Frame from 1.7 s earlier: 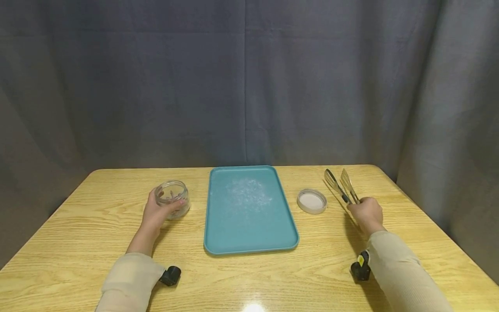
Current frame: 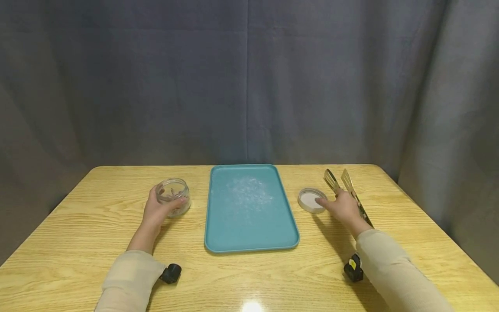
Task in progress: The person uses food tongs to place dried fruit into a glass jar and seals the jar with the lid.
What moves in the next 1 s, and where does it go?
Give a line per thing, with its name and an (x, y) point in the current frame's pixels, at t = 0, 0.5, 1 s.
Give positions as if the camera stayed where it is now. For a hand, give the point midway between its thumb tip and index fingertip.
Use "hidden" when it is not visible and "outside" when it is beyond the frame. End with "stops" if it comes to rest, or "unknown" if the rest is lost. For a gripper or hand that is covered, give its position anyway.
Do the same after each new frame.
right hand: (324, 191) (315, 202) unknown

